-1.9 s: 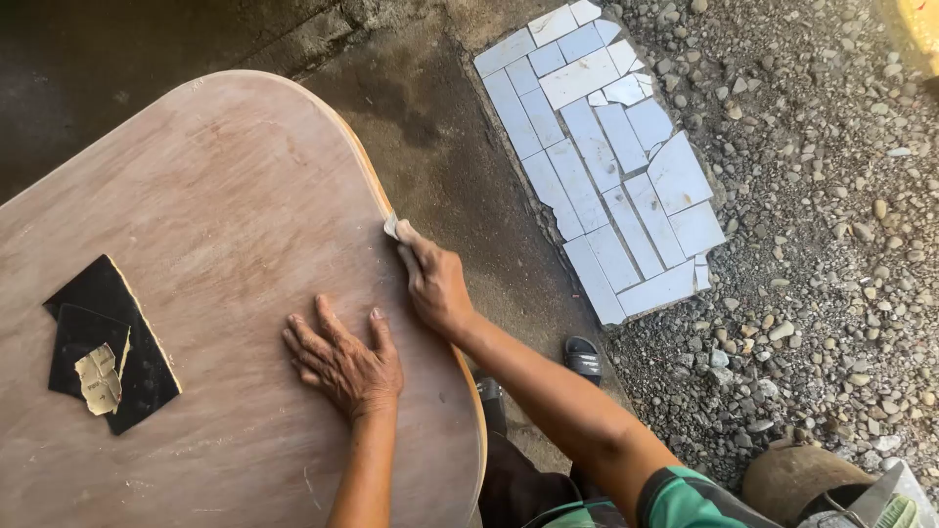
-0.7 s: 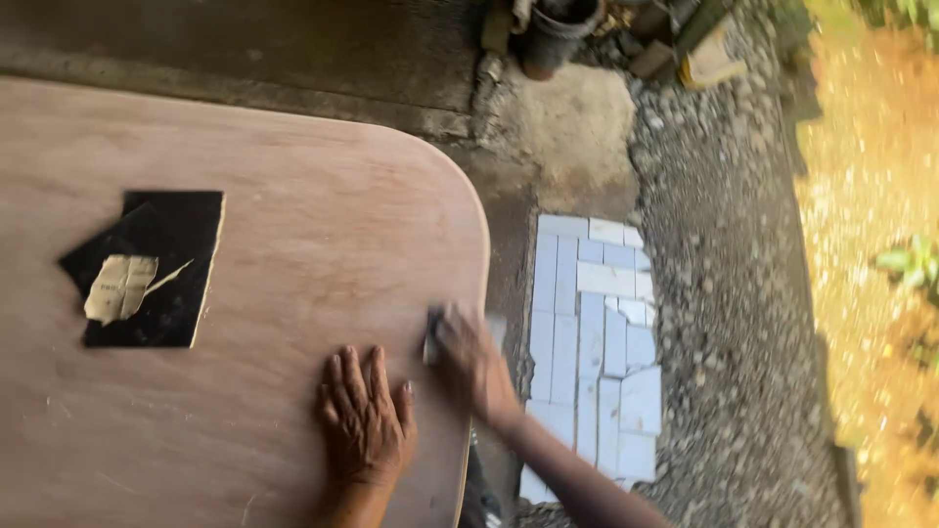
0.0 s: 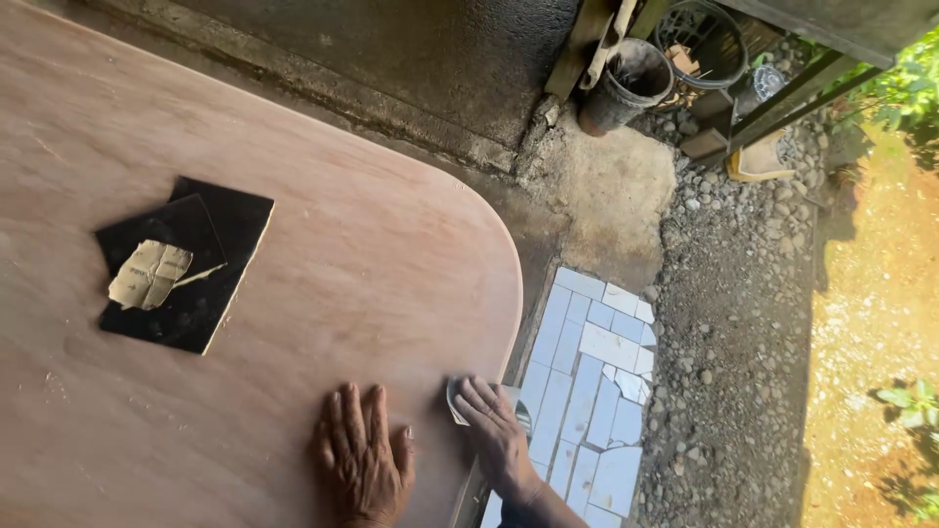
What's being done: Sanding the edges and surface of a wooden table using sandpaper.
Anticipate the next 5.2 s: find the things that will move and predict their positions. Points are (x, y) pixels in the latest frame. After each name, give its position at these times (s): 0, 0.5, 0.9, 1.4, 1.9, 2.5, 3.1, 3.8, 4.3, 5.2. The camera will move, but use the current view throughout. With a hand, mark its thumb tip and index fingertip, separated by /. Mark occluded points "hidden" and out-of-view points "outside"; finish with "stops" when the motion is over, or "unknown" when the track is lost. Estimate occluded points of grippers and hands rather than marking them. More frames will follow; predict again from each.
small folded gray sandpaper: (462, 399) (515, 250) (496, 211) (493, 198) (489, 199) (513, 253) (516, 246) (469, 194) (451, 183) (472, 182)
left hand: (408, 431)/(373, 387) (448, 264)/(399, 237) (453, 255)/(406, 228) (454, 256)/(408, 228) (457, 254)/(411, 227) (460, 254)/(412, 227) (457, 252)/(412, 224) (455, 254)/(408, 230) (460, 252)/(409, 229) (388, 168)/(338, 171)
right hand: (491, 411)/(464, 391) (526, 279)/(519, 257) (507, 215)/(493, 211) (504, 204)/(487, 198) (500, 200)/(482, 203) (520, 253)/(509, 263) (523, 247)/(511, 250) (481, 201)/(477, 205) (460, 182)/(449, 186) (486, 189)/(472, 180)

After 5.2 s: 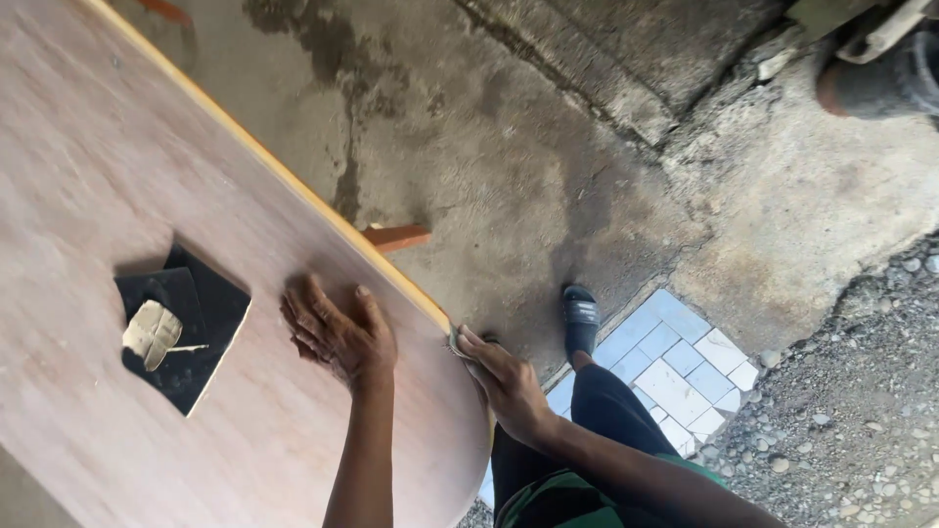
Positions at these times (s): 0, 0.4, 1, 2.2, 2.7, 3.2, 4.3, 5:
small folded gray sandpaper: (458, 342) (411, 287) (436, 316) (414, 316) (479, 350) (482, 437) (431, 430) (387, 336)
left hand: (366, 285)/(308, 275) (365, 291)/(309, 277) (368, 289)/(307, 277) (366, 296)/(307, 287) (361, 291)/(307, 281) (362, 285)/(306, 274) (377, 417)/(317, 417) (351, 446)/(315, 469)
right hand: (468, 362)/(460, 337) (423, 303)/(408, 275) (455, 342)/(435, 315) (455, 345)/(412, 318) (484, 362)/(471, 361) (486, 458)/(482, 429) (431, 464)/(421, 445) (394, 319)/(378, 321)

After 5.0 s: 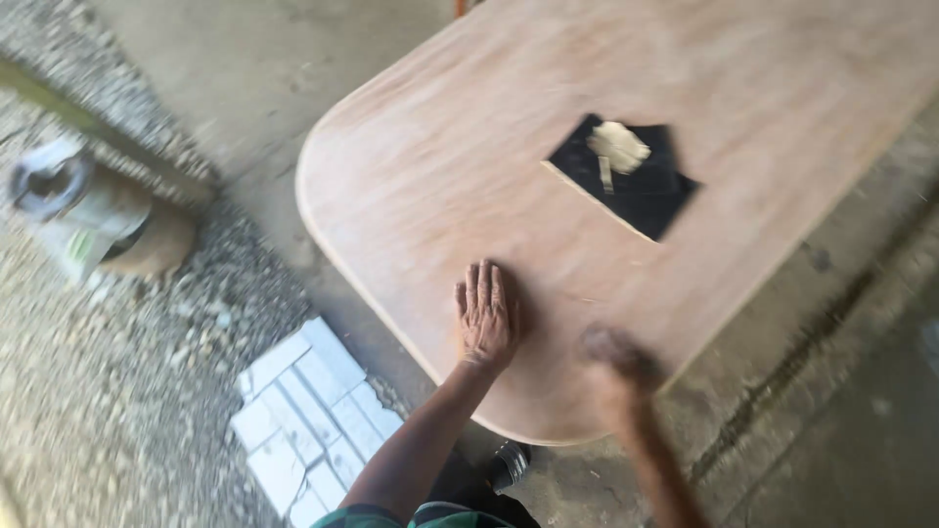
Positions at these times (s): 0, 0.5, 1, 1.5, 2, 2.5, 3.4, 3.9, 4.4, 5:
small folded gray sandpaper: (605, 349) (496, 346) (392, 314) (403, 362) (392, 334) (415, 360) (441, 389) (443, 397) (435, 386) (455, 406)
left hand: (512, 304)/(494, 269) (375, 274)/(380, 271) (395, 346)/(428, 350) (380, 355)/(404, 354) (394, 332)/(410, 345) (420, 360)/(434, 367) (446, 395)/(457, 388) (443, 397)/(463, 397) (438, 387)/(461, 391) (458, 405)/(481, 406)
right hand: (624, 361)/(621, 344) (497, 359)/(489, 333) (399, 335)/(388, 313) (419, 323)/(419, 315) (502, 275)/(500, 254) stops

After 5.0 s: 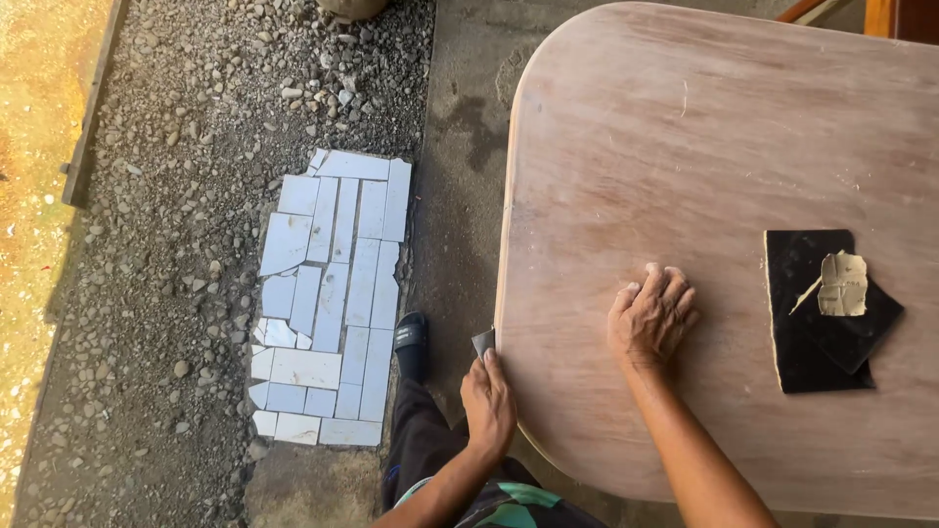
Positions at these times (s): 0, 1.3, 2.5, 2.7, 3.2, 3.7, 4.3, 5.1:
small folded gray sandpaper: (484, 343) (505, 164) (516, 85) (500, 139) (498, 117) (503, 119) (498, 132) (574, 45)
left hand: (489, 346)/(502, 364) (507, 172)/(515, 166) (514, 90)/(524, 86) (497, 152)/(504, 138) (496, 124)/(505, 111) (502, 127)/(513, 124) (501, 137)/(503, 161) (570, 47)/(562, 72)
right hand: (632, 288)/(651, 268) (607, 156)/(632, 139) (611, 160)/(637, 138) (611, 159)/(637, 136) (610, 159)/(634, 137) (611, 162)/(633, 141) (627, 140)/(662, 123) (640, 82)/(667, 65)

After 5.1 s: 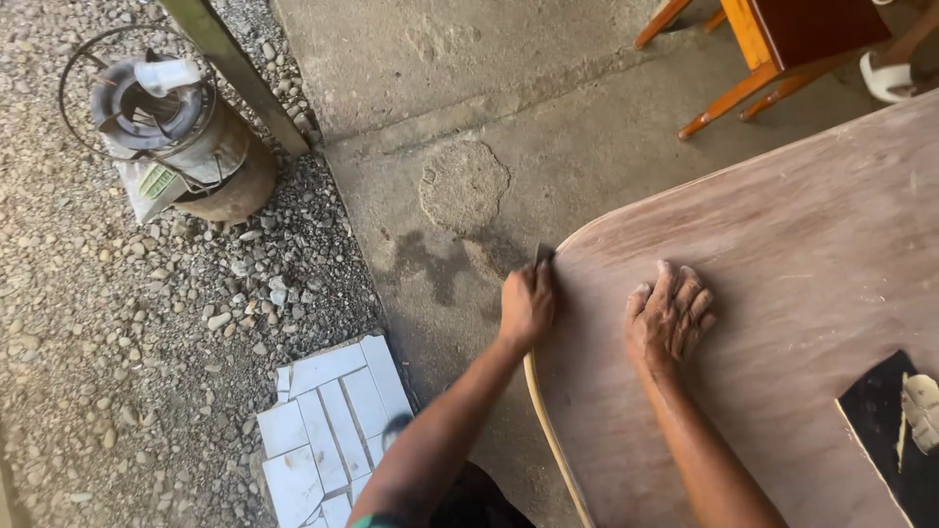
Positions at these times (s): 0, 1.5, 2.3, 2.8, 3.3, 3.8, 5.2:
small folded gray sandpaper: (544, 257) (541, 292) (587, 263) (580, 263) (577, 275) (543, 293) (658, 214)
left hand: (543, 264)/(544, 284) (534, 316)/(535, 281) (559, 281)/(579, 241) (559, 283)/(571, 243) (555, 299)/(573, 252) (531, 326)/(538, 287) (641, 240)/(637, 236)
right hand: (642, 289)/(663, 265) (640, 279)/(670, 253) (643, 275)/(672, 252) (642, 275)/(669, 252) (642, 271)/(672, 248) (674, 245)/(702, 228) (690, 226)/(718, 214)

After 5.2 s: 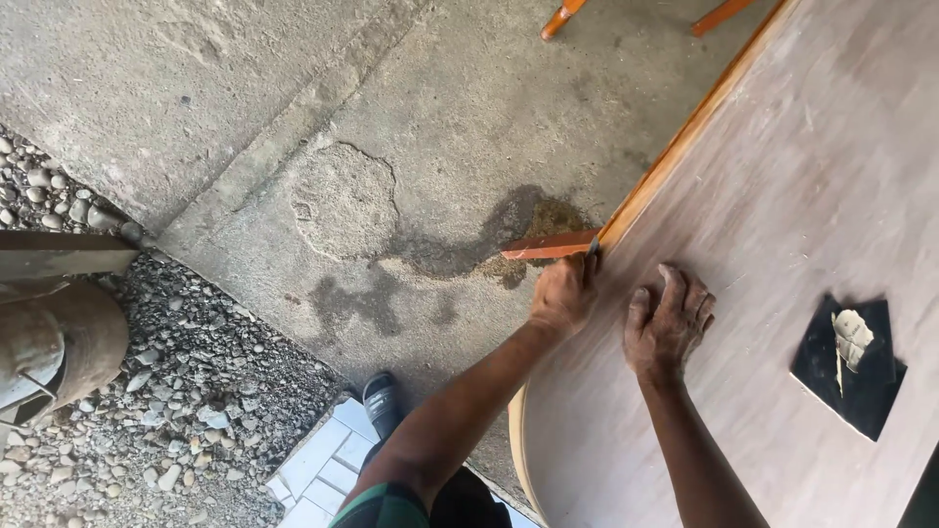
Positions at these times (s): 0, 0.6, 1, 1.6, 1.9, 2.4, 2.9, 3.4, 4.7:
small folded gray sandpaper: (593, 252) (584, 270) (579, 323) (587, 275) (611, 237) (644, 200) (629, 213) stops
left hand: (587, 291)/(579, 283) (569, 295)/(579, 258) (565, 341)/(578, 301) (574, 294)/(591, 256) (606, 256)/(617, 227) (643, 201)/(638, 218) (628, 213)/(626, 233) (619, 227)/(628, 215) (622, 226)/(628, 209)
right hand: (640, 290)/(662, 267) (638, 292)/(669, 268) (638, 292)/(669, 268) (660, 276)/(687, 261) (665, 271)/(691, 256) (665, 272)/(691, 261) (667, 269)/(697, 257) (662, 274)/(693, 257) (664, 279)/(692, 262)

